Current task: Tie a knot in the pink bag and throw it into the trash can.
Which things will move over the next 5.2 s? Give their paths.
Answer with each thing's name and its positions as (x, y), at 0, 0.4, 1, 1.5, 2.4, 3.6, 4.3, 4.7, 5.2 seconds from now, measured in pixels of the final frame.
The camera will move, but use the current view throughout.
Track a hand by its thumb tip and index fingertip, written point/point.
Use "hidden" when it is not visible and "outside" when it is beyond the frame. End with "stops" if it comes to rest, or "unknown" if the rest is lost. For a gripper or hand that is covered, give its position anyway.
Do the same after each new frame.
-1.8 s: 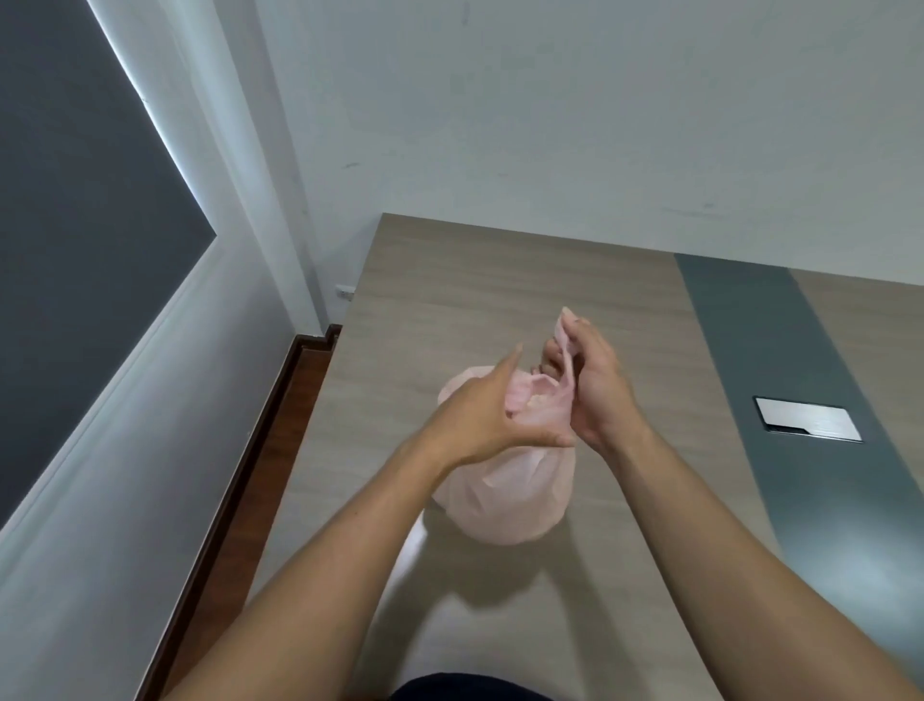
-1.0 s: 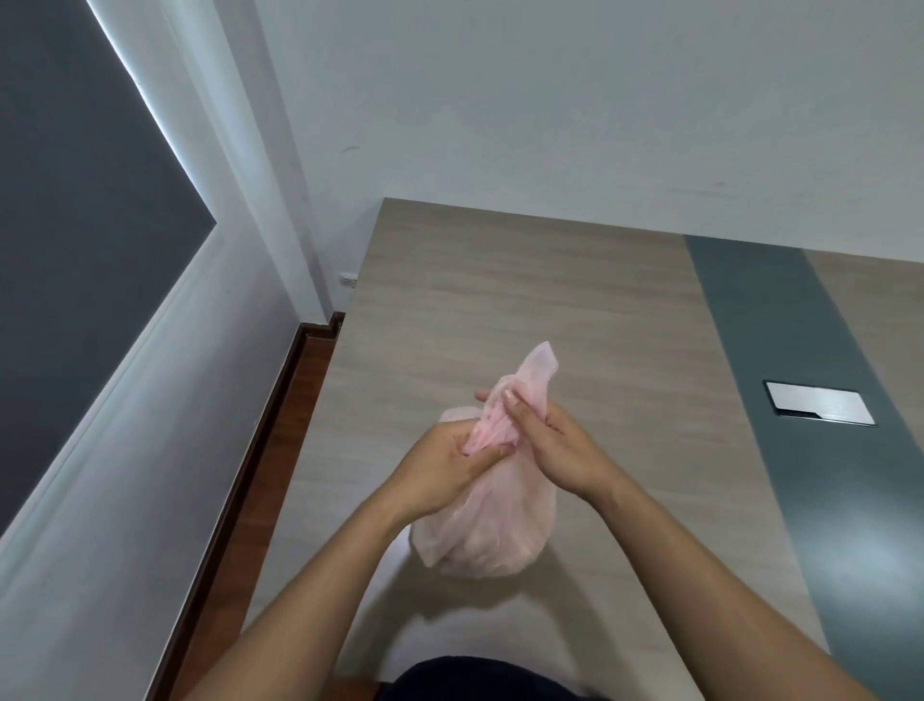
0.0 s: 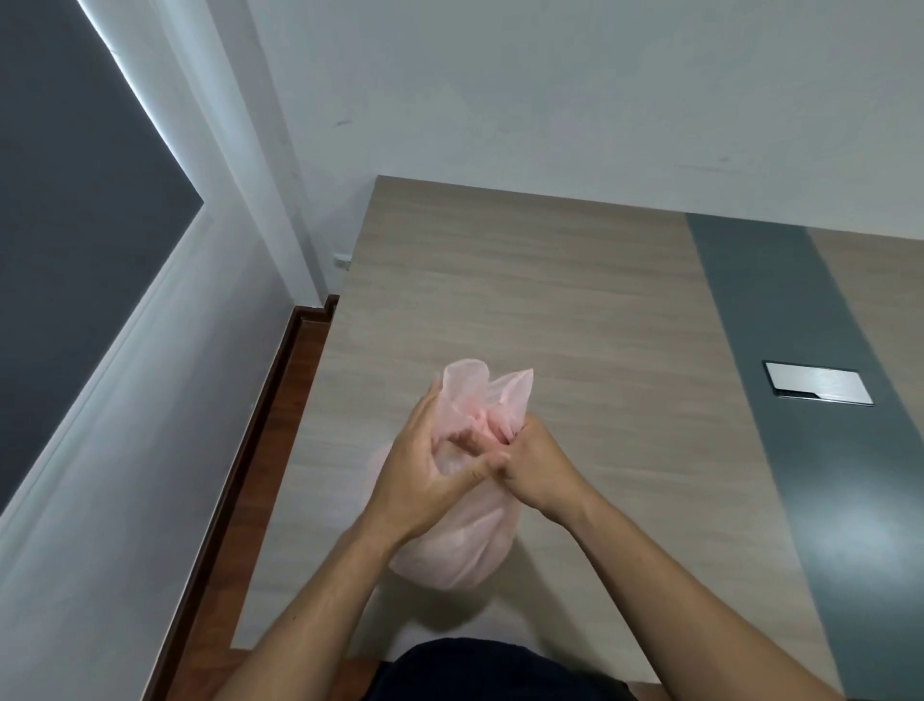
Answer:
pink plastic bag: (459, 506) (476, 496) (474, 519) (467, 538) (466, 505) (470, 550) (470, 532) (471, 511) (459, 471)
left hand: (503, 445)/(467, 400) (419, 403)/(455, 415) (457, 416)/(469, 437) (462, 417)/(456, 464) (474, 431)/(496, 394) (459, 452)/(469, 496) (449, 440)/(461, 454) (430, 426)/(463, 462) (384, 419)/(395, 437)
right hand: (457, 429)/(456, 446) (516, 388)/(483, 399) (515, 412)/(500, 441) (476, 452)/(453, 453) (474, 458)/(479, 443) (474, 463)/(462, 451) (466, 485)/(463, 444) (481, 450)/(468, 446) (541, 439)/(520, 448)

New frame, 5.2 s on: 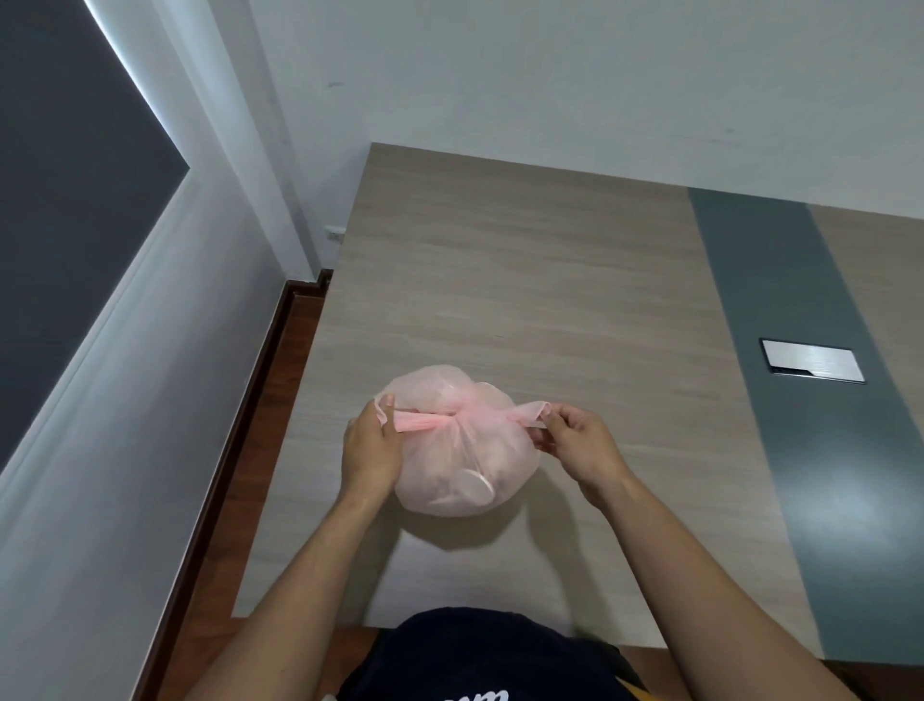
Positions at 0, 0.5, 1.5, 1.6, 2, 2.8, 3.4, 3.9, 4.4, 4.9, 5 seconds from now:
pink plastic bag: (459, 445) (427, 415) (483, 475) (477, 466) (476, 452) (476, 479) (491, 503) (476, 458) (481, 528) (492, 488) (487, 486)
left hand: (384, 392)/(394, 411) (497, 436)/(491, 413) (455, 427)/(462, 434) (444, 417)/(464, 423) (489, 434)/(469, 427) (425, 400)/(465, 401) (434, 409)/(478, 428) (483, 441)/(472, 403) (477, 453)/(472, 462) (485, 466)/(489, 473) (484, 459)/(487, 465)
right hand: (543, 413)/(521, 422) (502, 399)/(490, 405) (492, 432)/(492, 448) (499, 425)/(491, 439) (514, 413)/(500, 421) (503, 417)/(478, 428) (525, 413)/(508, 441) (496, 439)/(488, 444) (486, 458)/(486, 442) (509, 458)/(517, 453) (503, 451)/(515, 447)

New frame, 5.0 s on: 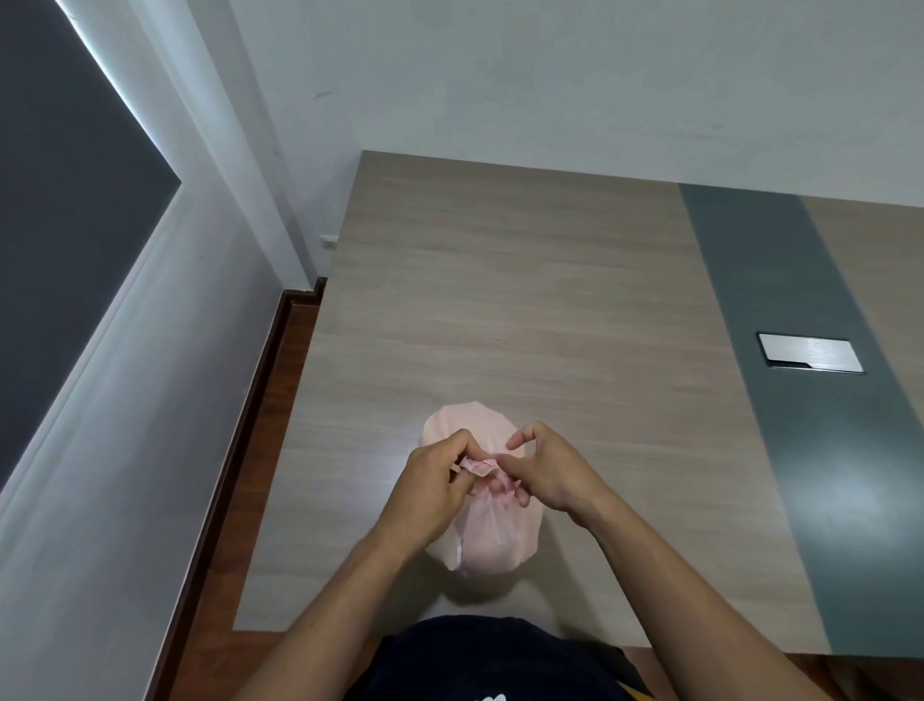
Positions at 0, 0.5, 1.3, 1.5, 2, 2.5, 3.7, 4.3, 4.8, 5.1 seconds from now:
pink plastic bag: (482, 491) (480, 506) (462, 533) (473, 536) (482, 491) (479, 500) outside outside outside outside
left hand: (478, 465)/(481, 470) (460, 456)/(461, 468) (465, 461)/(448, 473) (463, 467)/(458, 475) (440, 450)/(431, 473) (461, 513)/(468, 492) outside outside outside outside
right hand: (497, 455)/(509, 451) (477, 424)/(483, 491) (464, 507)/(475, 500) (471, 461)/(483, 489) (514, 438)/(517, 475) (503, 501)/(494, 475) outside outside outside outside

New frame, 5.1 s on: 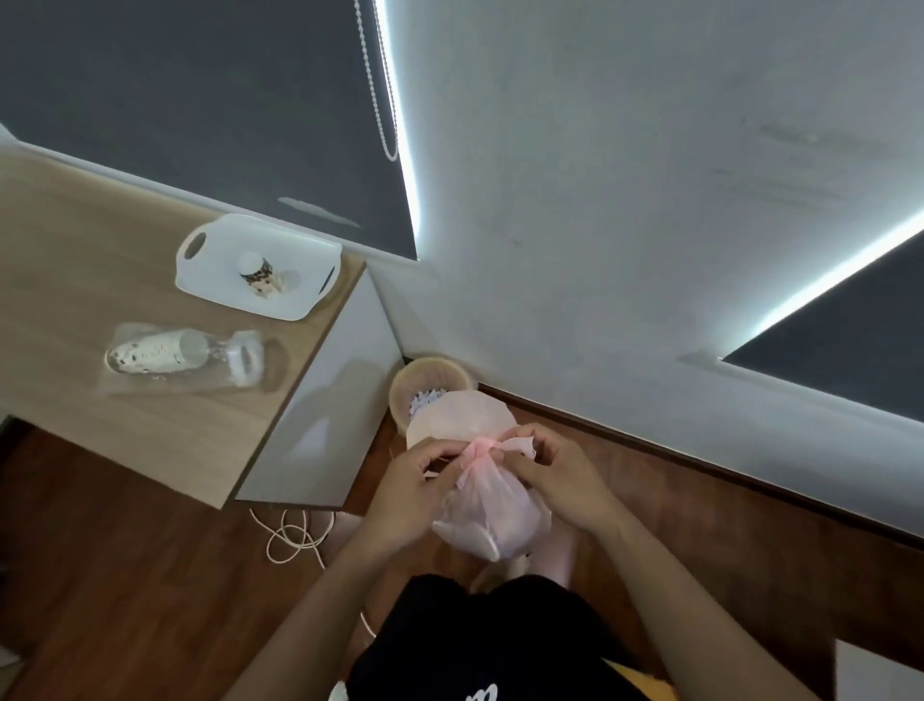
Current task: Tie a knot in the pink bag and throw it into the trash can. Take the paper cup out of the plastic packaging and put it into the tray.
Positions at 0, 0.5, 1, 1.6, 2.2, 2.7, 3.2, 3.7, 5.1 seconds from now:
pink plastic bag: (478, 473) (474, 462) (475, 502) (488, 440) stops
clear plastic cup sleeve: (188, 358) (188, 358) (188, 358) (188, 358) (188, 358) (188, 358) (188, 358) (188, 358) (165, 355)
left hand: (464, 454)/(473, 447) (463, 419)/(469, 420) (477, 450)/(479, 453) (475, 423)/(482, 419) (465, 413)/(478, 413) (408, 417)/(425, 414) (256, 424)/(275, 420) (93, 448)/(115, 442) (89, 360)/(107, 346)
right hand: (500, 455)/(502, 449) (486, 423)/(488, 422) (490, 449)/(494, 457) (510, 433)/(504, 429) (507, 425)/(501, 421) (467, 410)/(463, 407) (357, 409)/(350, 407) (230, 410)/(223, 410) (115, 330)/(117, 356)

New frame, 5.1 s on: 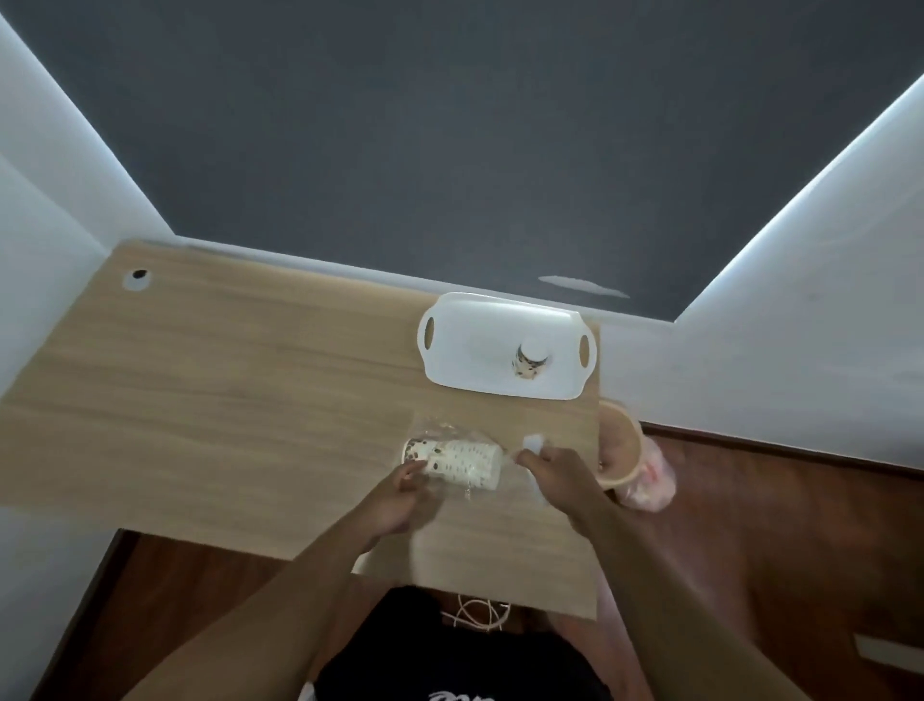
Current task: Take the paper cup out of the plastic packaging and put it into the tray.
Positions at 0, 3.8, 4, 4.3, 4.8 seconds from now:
clear plastic cup sleeve: (474, 463) (463, 404) (451, 392) (435, 381) (454, 333)
stack of patterned paper cups: (479, 464) (474, 393) (488, 382) (515, 358) (464, 359)
stack of patterned paper cups: (429, 457) (407, 412) (397, 395) (377, 390) (417, 414)
left hand: (425, 487)/(428, 466) (451, 430)/(450, 394) (432, 413)/(432, 372) (416, 390)/(393, 369) (441, 364)/(430, 377)

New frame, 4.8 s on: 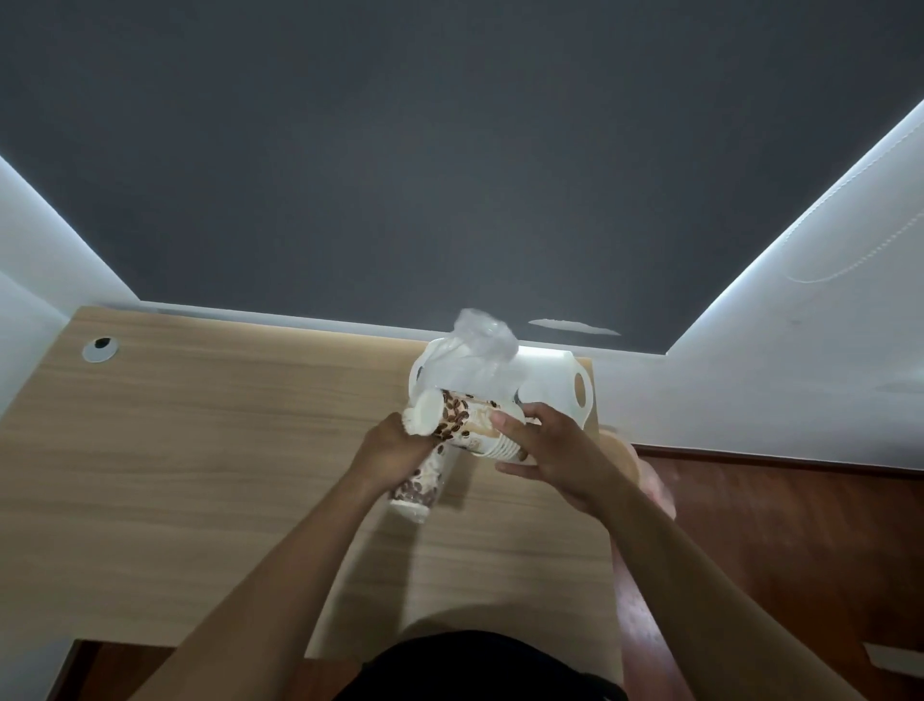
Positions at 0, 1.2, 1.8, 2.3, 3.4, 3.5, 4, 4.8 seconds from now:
clear plastic cup sleeve: (450, 387) (471, 365) (484, 400) (490, 454) (479, 495) (474, 484) (409, 435) (448, 354)
stack of patterned paper cups: (469, 423) (542, 382) (533, 396) stops
stack of patterned paper cups: (420, 480) (446, 433) (447, 439) (451, 462) (464, 489) (468, 479) (528, 397) (479, 433)
left hand: (447, 432)/(433, 443) (482, 398)/(441, 395) (476, 458)/(453, 423) (456, 496)/(466, 448) (470, 538)/(462, 501) (460, 533)/(452, 503) (369, 482)/(380, 507) (457, 405)/(469, 416)
right hand: (494, 419)/(499, 418) (524, 383)/(549, 363) (564, 343)/(554, 343) (523, 437)/(520, 453) (524, 498)/(516, 500) (518, 483)/(511, 483) (546, 387)/(581, 425) (500, 449)/(497, 395)

